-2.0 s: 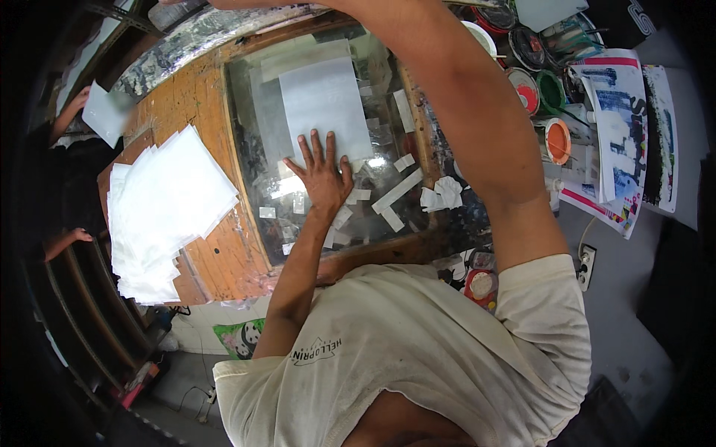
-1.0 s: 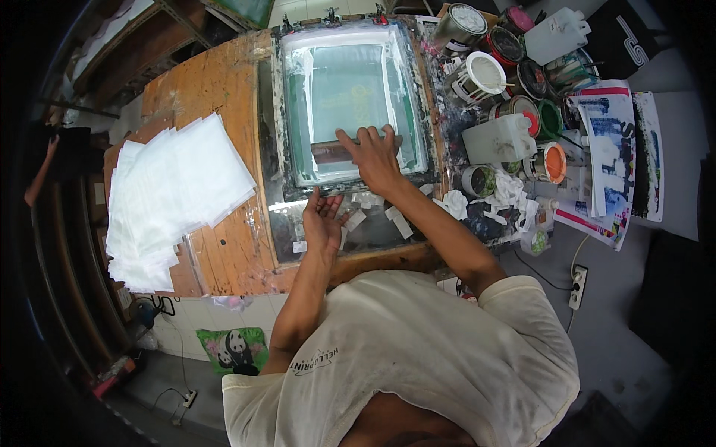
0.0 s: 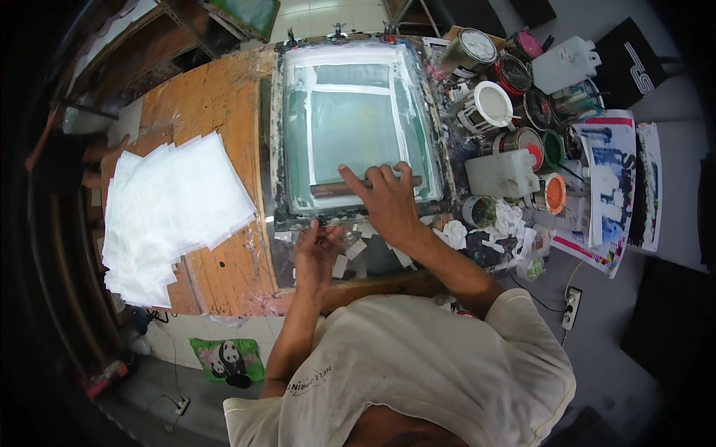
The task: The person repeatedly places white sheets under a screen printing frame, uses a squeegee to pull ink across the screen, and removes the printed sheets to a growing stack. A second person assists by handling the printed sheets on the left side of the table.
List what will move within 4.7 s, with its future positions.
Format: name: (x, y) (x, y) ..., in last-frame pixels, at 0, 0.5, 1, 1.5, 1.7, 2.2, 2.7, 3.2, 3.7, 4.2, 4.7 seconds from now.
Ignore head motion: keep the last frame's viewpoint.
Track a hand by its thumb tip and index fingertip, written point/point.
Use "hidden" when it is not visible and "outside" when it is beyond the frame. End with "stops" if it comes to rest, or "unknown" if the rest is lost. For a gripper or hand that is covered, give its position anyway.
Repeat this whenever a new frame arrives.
screen printing frame with green mesh: (356, 129) (348, 71) (332, 31) (360, 32) (320, 51) (303, 40) (344, 55) (353, 127) (354, 133) stops
wooden squeegee: (365, 187) (327, 20) hidden hidden hidden hidden (337, 9) (365, 159) (351, 69) (357, 151) (361, 195)
translucent white sheet: hidden (358, 145) (250, 145) hidden hidden hidden (146, 198) (146, 198) (146, 198) hidden hidden
translucent white sheet: hidden hidden hidden (254, 169) (326, 151) (369, 142) (362, 155) hidden hidden hidden hidden
left hand: (315, 223)/(319, 229) (302, 106)/(301, 101) (203, 142)/(203, 142) (290, 185)/(280, 166) (364, 172)/(361, 150) (364, 187)/(353, 164) (363, 192)/(353, 167) (318, 224)/(328, 220) (320, 226)/(330, 228) (319, 225)/(329, 227) (320, 223)/(327, 220)
right hand: (368, 189)/(344, 164) (314, 9)/(354, 16) outside outside outside outside (319, 7)/(348, 1) (370, 163)/(362, 146) (356, 74)/(341, 66) (363, 159)/(348, 150) (366, 204)/(353, 189)

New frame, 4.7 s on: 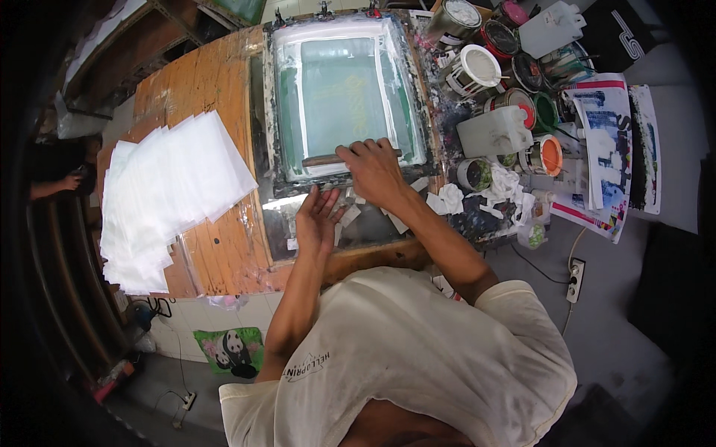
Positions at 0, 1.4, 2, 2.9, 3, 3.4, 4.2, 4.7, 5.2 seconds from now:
screen printing frame with green mesh: (347, 103) outside (285, 8) (328, 47) (357, 75) (343, 100) (341, 101) (345, 85) (327, 16)
wooden squeegee: (351, 158) hidden hidden (306, 13) (343, 90) (350, 145) (340, 53) (356, 123) outside
translucent white sheet: hidden (213, 161) (344, 109) (344, 117) (351, 151) hidden hidden hidden (343, 97)
left hand: (313, 190)/(320, 187) (209, 181)/(196, 172) (354, 146)/(338, 123) (343, 158)/(322, 131) (321, 173)/(308, 149) (306, 184)/(316, 193) (307, 186)/(315, 199) (292, 176)/(298, 179) (308, 83)/(306, 78)
right hand: (357, 167)/(343, 152) outside outside (295, 19)/(323, 13) (315, 93)/(337, 76) (354, 149)/(337, 127) (343, 60)/(329, 45) (336, 143)/(329, 100) outside

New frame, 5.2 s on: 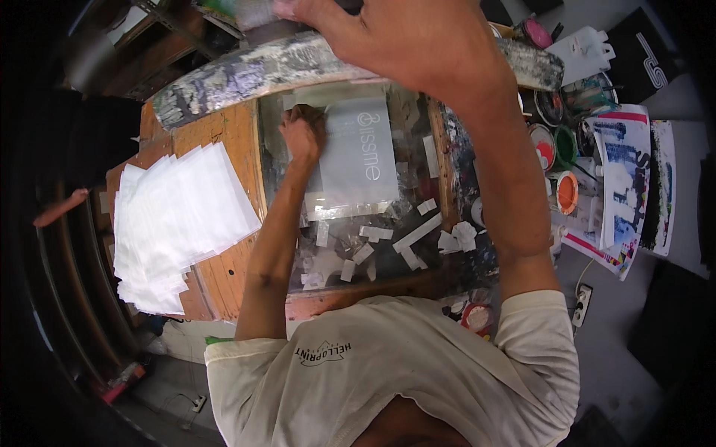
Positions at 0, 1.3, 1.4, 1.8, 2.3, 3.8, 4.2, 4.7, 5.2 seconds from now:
screen printing frame with green mesh: (336, 61) (296, 48) (301, 44) (318, 50) (356, 132) (367, 135) (335, 82) (312, 35) (337, 44)
wooden squeegee: (291, 9) hidden hidden hidden (366, 149) (367, 188) (275, 40) (328, 10) outside
stack of white sheets: (179, 221) (179, 221) (179, 221) (179, 221) (179, 221) (179, 221) (179, 221) (179, 221) (164, 229)
translucent white sheet: (356, 151) (206, 199) (206, 199) (206, 199) hidden hidden hidden hidden hidden
translucent white sheet: hidden (356, 144) (355, 147) (359, 149) hidden hidden (354, 153) (220, 153) (178, 148)
left hand: (320, 113)/(318, 107) (373, 184)/(362, 161) (370, 190)/(358, 167) (373, 193)/(363, 167) (320, 236)/(332, 230) (318, 233)/(319, 228) (305, 112)/(301, 109) (178, 166)/(173, 166) (169, 243)/(170, 241)
right hand: outside outside outside/(344, 10) outside (372, 150)/(362, 132) (343, 202)/(354, 176) (291, 35)/(355, 38) (294, 3)/outside outside

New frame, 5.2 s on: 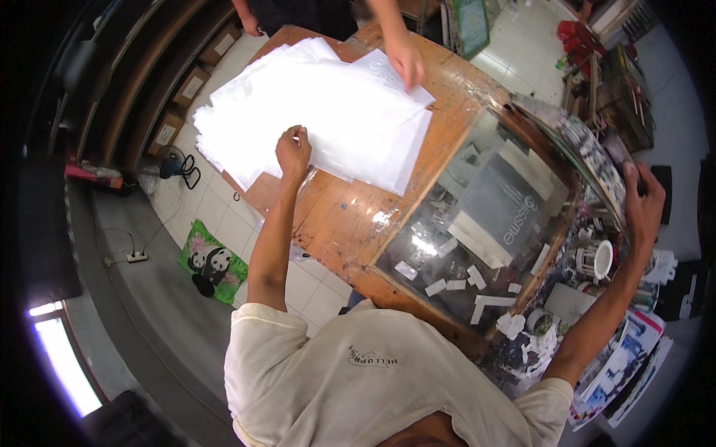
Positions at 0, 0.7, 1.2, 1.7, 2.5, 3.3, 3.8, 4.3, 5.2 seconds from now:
screen printing frame with green mesh: (571, 151) (565, 154) (564, 156) (571, 166) (602, 176) (578, 221) (518, 207) (517, 204) (581, 217)
wooden squeegee: (622, 159) (624, 188) (613, 184) (611, 177) hidden (572, 209) (498, 249) (522, 198) (583, 223)
stack of white sheets: (308, 114) (318, 126) (325, 127) (333, 137) (339, 143) stops
translucent white sheet: hidden hidden hidden (397, 174) (514, 214) (528, 252) stops
left hand: (303, 128)/(300, 127) (328, 116)/(314, 101) (358, 146)/(337, 125) (364, 164)/(349, 138) (499, 244)/(505, 222) (503, 252)/(507, 220) (453, 238)/(451, 250) (456, 241)/(453, 250) (515, 218)/(519, 207)
right hand: (627, 165)/(634, 164) (626, 185)/(632, 185) (614, 183)/(621, 185) (614, 177)/(621, 181) (627, 151)/(631, 167) (566, 202)/(577, 198) (498, 250)/(504, 226) (522, 200)/(525, 181) (570, 215)/(591, 199)

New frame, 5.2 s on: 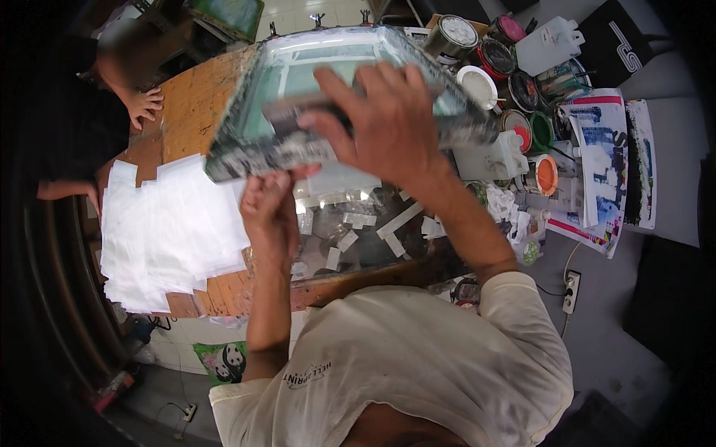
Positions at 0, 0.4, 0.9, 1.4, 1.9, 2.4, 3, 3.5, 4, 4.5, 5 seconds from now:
screen printing frame with green mesh: (347, 98) (317, 38) (342, 14) (300, 32) (259, 33) (262, 51) (283, 49) (335, 123) (332, 124) (336, 130) (341, 121)
wooden squeegee: (341, 108) hidden hidden hidden hidden hidden hidden (349, 149) (332, 79) (346, 182) (346, 166)
translucent white sheet: (341, 181) (336, 143) (172, 156) (177, 160) (177, 160) (177, 160) hidden hidden hidden hidden hidden
translucent white sheet: hidden hidden (227, 202) (333, 132) (336, 134) (338, 138) (341, 145) hidden hidden hidden hidden
left hand: (278, 179)/(279, 162) (300, 117)/(299, 113) (168, 196)/(151, 195) (357, 160)/(345, 137) (347, 183)/(337, 160) (348, 180)/(335, 158) (349, 189)/(338, 167) (307, 228)/(315, 220) (312, 224)/(321, 225) (313, 220)/(323, 221) (300, 214)/(300, 210)
right hand: (311, 123)/(323, 77) outside outside outside outside outside (305, 5)/(318, 7) (350, 157)/(343, 139) (339, 79)/(319, 71) (355, 193)/(338, 180) (323, 179)/(334, 152)

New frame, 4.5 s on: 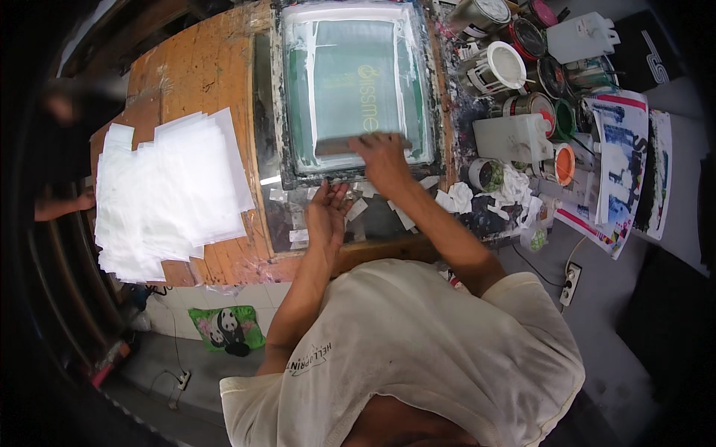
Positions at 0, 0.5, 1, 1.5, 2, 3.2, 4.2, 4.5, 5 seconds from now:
screen printing frame with green mesh: (356, 89) (368, 77) (354, 9) outside outside (316, 2) (357, 87) stops
wooden squeegee: (361, 144) (373, 126) outside hidden hidden hidden (363, 138) (360, 132) (353, 41)
translucent white sheet: hidden hidden (370, 86) (142, 139) (142, 139) hidden hidden hidden hidden
translucent white sheet: hidden hidden hidden hidden (306, 106) (352, 101) hidden hidden hidden
left hand: (322, 182)/(332, 184) (314, 175)/(314, 170) (315, 68)/(312, 63) (157, 162)/(142, 161) (338, 144)/(334, 121) (357, 152)/(344, 122) (313, 175)/(322, 184) (313, 175)/(323, 181) (312, 178)/(322, 188)
right hand: (370, 157)/(354, 142) (345, 137)/(361, 109) outside outside outside outside (367, 145)/(352, 119) (364, 138)/(345, 116) (355, 45)/(341, 30)

